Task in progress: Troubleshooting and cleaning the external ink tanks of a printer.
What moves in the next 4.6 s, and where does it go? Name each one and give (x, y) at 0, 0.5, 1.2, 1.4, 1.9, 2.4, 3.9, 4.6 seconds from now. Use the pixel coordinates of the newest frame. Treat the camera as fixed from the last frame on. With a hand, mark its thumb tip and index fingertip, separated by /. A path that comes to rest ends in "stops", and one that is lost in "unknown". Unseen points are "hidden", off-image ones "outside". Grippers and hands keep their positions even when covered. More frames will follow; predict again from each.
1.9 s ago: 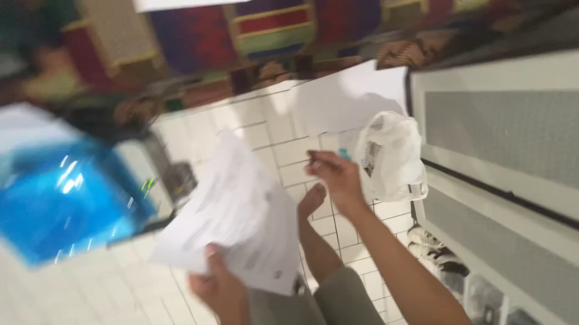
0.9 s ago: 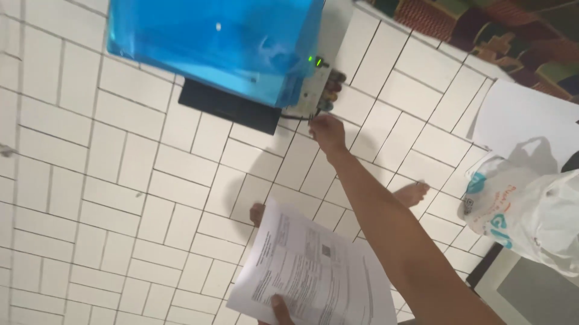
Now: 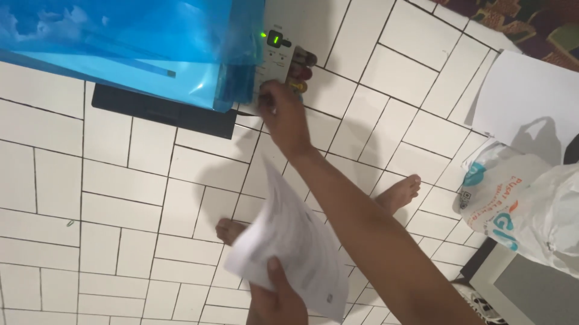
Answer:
printed paper sheets with QR code: (291, 248) (293, 235) (286, 241) (284, 244) (283, 241) (283, 240) (393, 124) (366, 106)
left hand: (267, 307)/(252, 284) (269, 258)/(267, 242) (259, 262)/(251, 244) (257, 262)/(255, 248) (259, 262)/(258, 244) (263, 260)/(255, 237) (316, 115)/(312, 114) (293, 93)/(295, 90)
right hand: (263, 100)/(265, 90) (309, 91)/(306, 84) (289, 101)/(301, 81) (295, 101)/(305, 83) (302, 101)/(306, 98) (302, 102)/(303, 97) (421, 115)/(417, 112) (394, 103)/(392, 95)

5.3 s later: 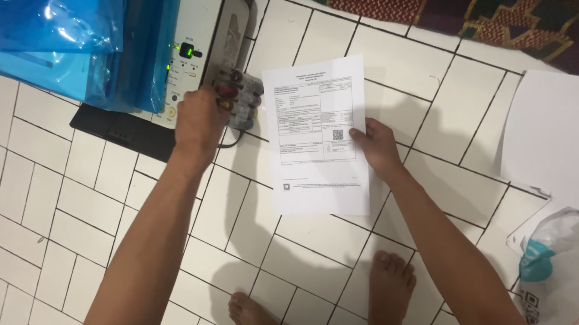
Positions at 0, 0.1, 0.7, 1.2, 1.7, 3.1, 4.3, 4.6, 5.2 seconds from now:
left hand: (220, 110)/(213, 105) (215, 101)/(211, 95) (219, 96)/(216, 95) (223, 102)/(218, 108) (224, 102)/(218, 107) (222, 109)/(214, 99) (209, 111)/(211, 100) (236, 137)/(197, 126) (234, 121)/(201, 125)
right hand: (351, 131)/(350, 125) (351, 131)/(350, 124) (350, 131)/(350, 124) (350, 132)/(351, 123) (351, 132)/(357, 118) (245, 103)/(246, 71) (248, 101)/(246, 72) (228, 108)/(214, 101) (217, 111)/(206, 108)

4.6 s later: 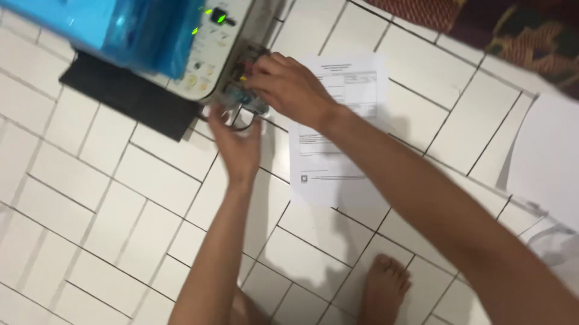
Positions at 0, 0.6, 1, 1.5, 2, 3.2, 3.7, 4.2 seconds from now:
left hand: (258, 118)/(218, 100) (259, 100)/(219, 100) (251, 98)/(173, 102) (258, 95)/(203, 82) (266, 103)/(184, 97) (239, 110)/(223, 99) (239, 109)/(229, 99) (243, 105)/(231, 97)
right hand: (258, 84)/(246, 74) (245, 85)/(234, 80) (252, 91)/(243, 90) (240, 84)/(230, 80) (245, 84)/(240, 79) (245, 97)/(237, 96) (230, 85)/(224, 80) (233, 86)/(227, 87)

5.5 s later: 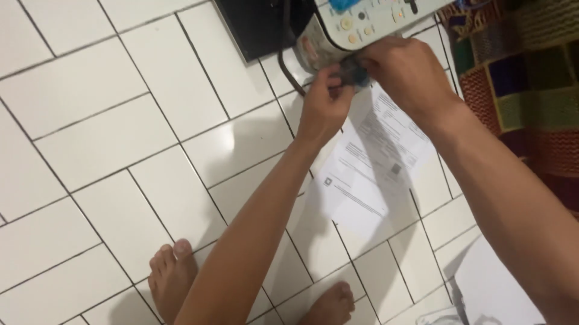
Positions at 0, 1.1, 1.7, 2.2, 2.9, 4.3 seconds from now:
left hand: (353, 84)/(339, 63) (380, 83)/(332, 65) (378, 84)/(329, 71) (383, 81)/(328, 71) (384, 78)/(324, 73) (364, 115)/(339, 95)
right hand: (372, 65)/(368, 57) (382, 74)/(381, 71) (386, 73)/(389, 68) (423, 55)/(418, 48) (414, 57)/(406, 49) (456, 45)/(442, 55)

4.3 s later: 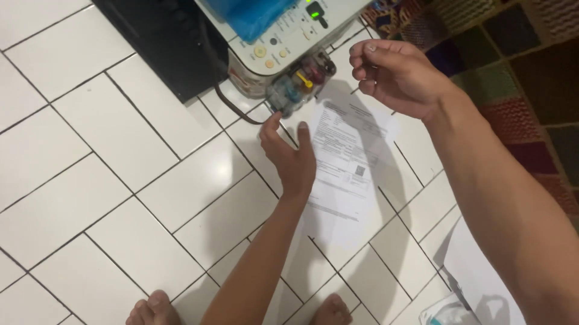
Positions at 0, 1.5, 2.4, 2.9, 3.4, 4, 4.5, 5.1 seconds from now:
printed paper sheets with QR code: (342, 167) (342, 167) (347, 159) (347, 160) (342, 157) (357, 158) (347, 161) (362, 164)
left hand: (308, 127)/(279, 113) (268, 149)/(270, 129) (298, 149)/(289, 132) (302, 147)/(291, 131) (307, 145)/(293, 128) (302, 144)/(290, 127) (293, 148)/(285, 133) (283, 143)/(278, 132)
right hand: (367, 47)/(358, 58) (451, 139)/(426, 135) (397, 174)/(400, 163) (390, 173)/(399, 163) (387, 169)/(399, 162) (424, 172)/(442, 158) (373, 188)/(392, 164) (378, 208)/(382, 176)

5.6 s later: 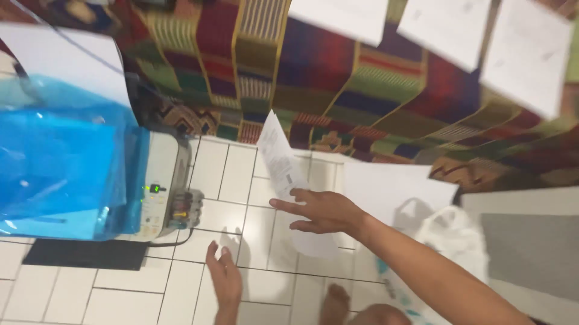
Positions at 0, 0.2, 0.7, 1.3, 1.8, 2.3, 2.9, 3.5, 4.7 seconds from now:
printed paper sheets with QR code: (291, 181) (327, 118) outside outside stops
left hand: (220, 252)/(209, 245) (213, 279)/(202, 270) (239, 192)/(213, 191) (290, 132)/(280, 140) unknown
right hand: (291, 230)/(271, 205) (344, 176)/(315, 136) outside (350, 48)/(353, 36) unknown

